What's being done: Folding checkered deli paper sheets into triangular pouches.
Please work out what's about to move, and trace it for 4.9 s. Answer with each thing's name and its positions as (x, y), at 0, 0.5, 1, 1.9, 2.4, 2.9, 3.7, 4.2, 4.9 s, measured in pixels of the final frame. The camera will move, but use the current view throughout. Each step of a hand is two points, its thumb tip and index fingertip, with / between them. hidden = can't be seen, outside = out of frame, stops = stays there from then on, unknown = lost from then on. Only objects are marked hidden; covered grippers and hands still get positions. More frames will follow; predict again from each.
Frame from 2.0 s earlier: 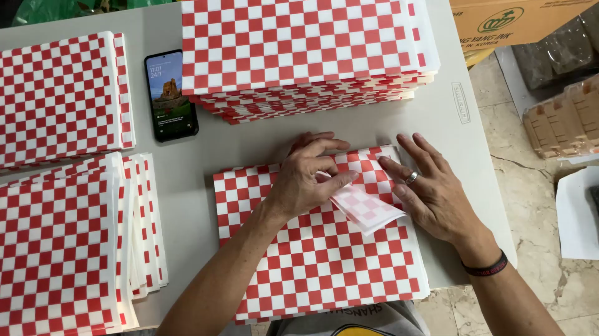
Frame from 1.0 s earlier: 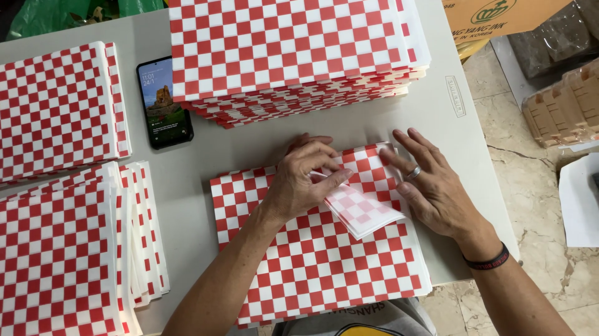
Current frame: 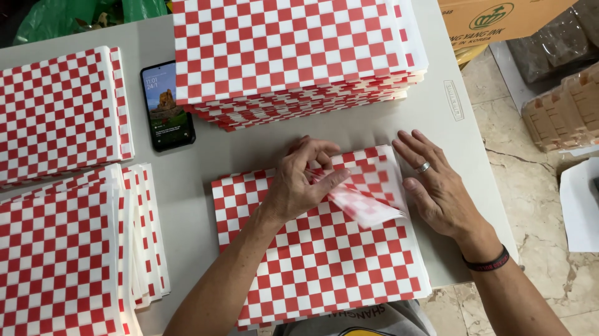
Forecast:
left hand: (345, 174)/(337, 155) (350, 175)/(329, 187) (351, 179)/(340, 156) (349, 172)/(335, 178) (350, 175)/(331, 183) (351, 175)/(332, 186) (351, 172)/(335, 187) (350, 180)/(343, 168) (347, 178)/(349, 172)
right hand: (405, 180)/(392, 142) (399, 179)/(384, 152) (406, 180)/(393, 141) (403, 182)/(389, 145) (393, 188)/(377, 160) (399, 182)/(383, 155) (401, 183)/(383, 155) (400, 187)/(385, 147) (412, 179)/(393, 144)

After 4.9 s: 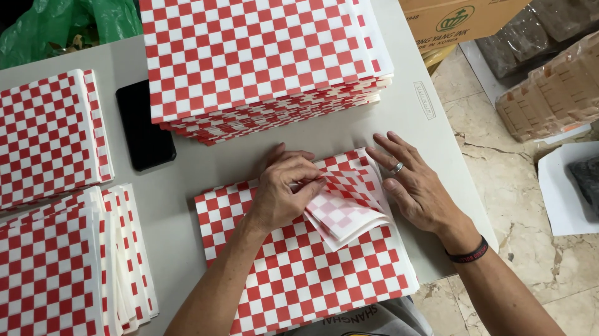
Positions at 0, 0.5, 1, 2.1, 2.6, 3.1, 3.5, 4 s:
left hand: (325, 183)/(326, 178) (313, 180)/(312, 195) (333, 186)/(325, 173) (330, 182)/(319, 169) (328, 185)/(319, 180) (320, 174)/(310, 195) (327, 186)/(313, 184) (329, 179)/(311, 191)
right hand: (385, 179)/(366, 146) (385, 179)/(363, 151) (370, 188)/(353, 163) (384, 182)/(365, 147) (370, 189)/(353, 160) (384, 182)/(361, 153) (373, 191)/(354, 164) (373, 187)/(356, 162)

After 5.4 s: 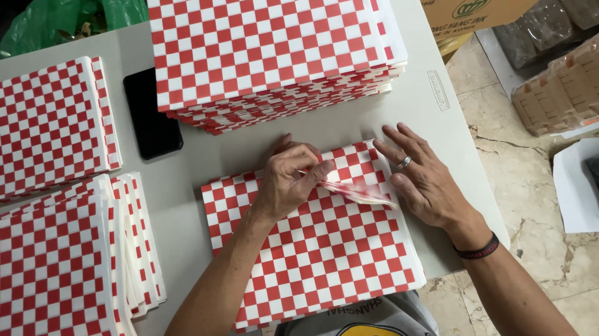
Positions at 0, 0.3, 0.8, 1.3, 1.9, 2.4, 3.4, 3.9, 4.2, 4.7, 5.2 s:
red and white checkered deli paper sheets: (314, 234) (312, 235) (313, 234) (313, 234) (313, 234) (334, 230) (313, 233) (320, 235) stops
left hand: (335, 165)/(325, 181) (337, 171)/(318, 182) (331, 165)/(321, 178) (337, 177)/(322, 176) (336, 172)/(319, 182) (366, 172)/(358, 164) (335, 169)/(332, 159) (341, 176)/(324, 187) (340, 175)/(330, 155) (340, 173)/(323, 185) (341, 180)/(332, 176)
right hand: (391, 177)/(375, 141) (383, 179)/(366, 152) (392, 175)/(374, 141) (382, 182)/(364, 151) (384, 177)/(367, 150) (431, 180)/(415, 146) (405, 180)/(385, 141) (390, 184)/(370, 155) (405, 177)/(386, 140) (389, 185)/(369, 155) (404, 180)/(387, 140)

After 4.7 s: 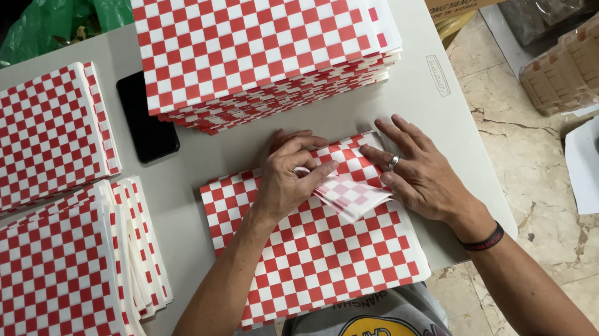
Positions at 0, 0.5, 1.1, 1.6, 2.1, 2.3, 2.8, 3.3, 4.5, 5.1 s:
left hand: (334, 166)/(316, 180) (335, 173)/(325, 170) (310, 153)/(308, 185) (334, 171)/(327, 167) (334, 171)/(325, 168) (334, 170)/(328, 170) (311, 175)/(313, 179) (334, 171)/(324, 146) (335, 172)/(324, 168) (314, 165)/(316, 178)
right hand: (384, 177)/(363, 146) (398, 171)/(380, 129) (399, 169)/(376, 137) (389, 171)/(370, 143) (397, 170)/(379, 128) (397, 170)/(378, 129) (397, 171)/(373, 137) (387, 174)/(365, 145) (397, 170)/(380, 127) (398, 171)/(376, 135)

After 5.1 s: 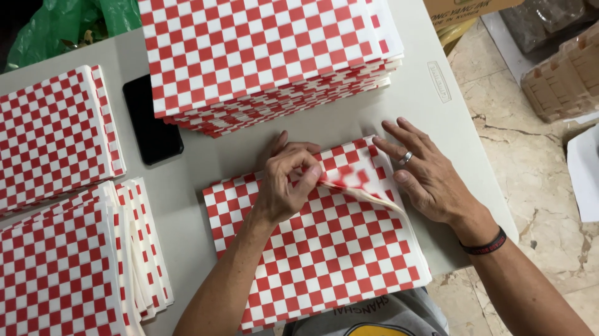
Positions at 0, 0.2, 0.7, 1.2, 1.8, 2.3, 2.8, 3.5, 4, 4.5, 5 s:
left hand: (315, 168)/(317, 181) (333, 170)/(309, 186) (337, 174)/(328, 152) (337, 173)/(316, 184) (328, 163)/(322, 184) (336, 175)/(326, 151) (334, 168)/(322, 183) (333, 172)/(319, 185) (333, 171)/(320, 155) (332, 171)/(323, 175) (333, 165)/(321, 183)
right hand: (398, 174)/(377, 139) (394, 172)/(372, 145) (397, 178)/(376, 135) (386, 176)/(367, 149) (390, 173)/(372, 144) (392, 176)/(375, 137) (386, 177)/(368, 148) (387, 175)/(369, 148) (391, 174)/(369, 138) (379, 181)/(358, 153) (382, 175)/(363, 146)

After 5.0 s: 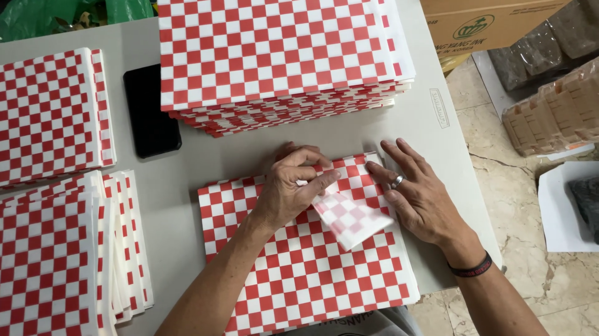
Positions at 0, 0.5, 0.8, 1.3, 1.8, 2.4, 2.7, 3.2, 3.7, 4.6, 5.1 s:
left hand: (340, 177)/(324, 194) (340, 180)/(326, 178) (339, 180)/(321, 192) (340, 182)/(324, 170) (338, 179)/(321, 189) (338, 178)/(320, 191) (340, 183)/(331, 181) (340, 182)/(323, 189) (343, 176)/(330, 177) (338, 178)/(320, 191) (341, 180)/(326, 172)
right hand: (387, 193)/(369, 162) (394, 193)/(375, 155) (389, 192)/(371, 163) (395, 193)/(377, 155) (384, 196)/(367, 164) (386, 194)/(368, 167) (394, 190)/(371, 160) (390, 189)/(368, 166) (396, 186)/(375, 156) (393, 186)/(373, 164) (402, 189)/(381, 151)

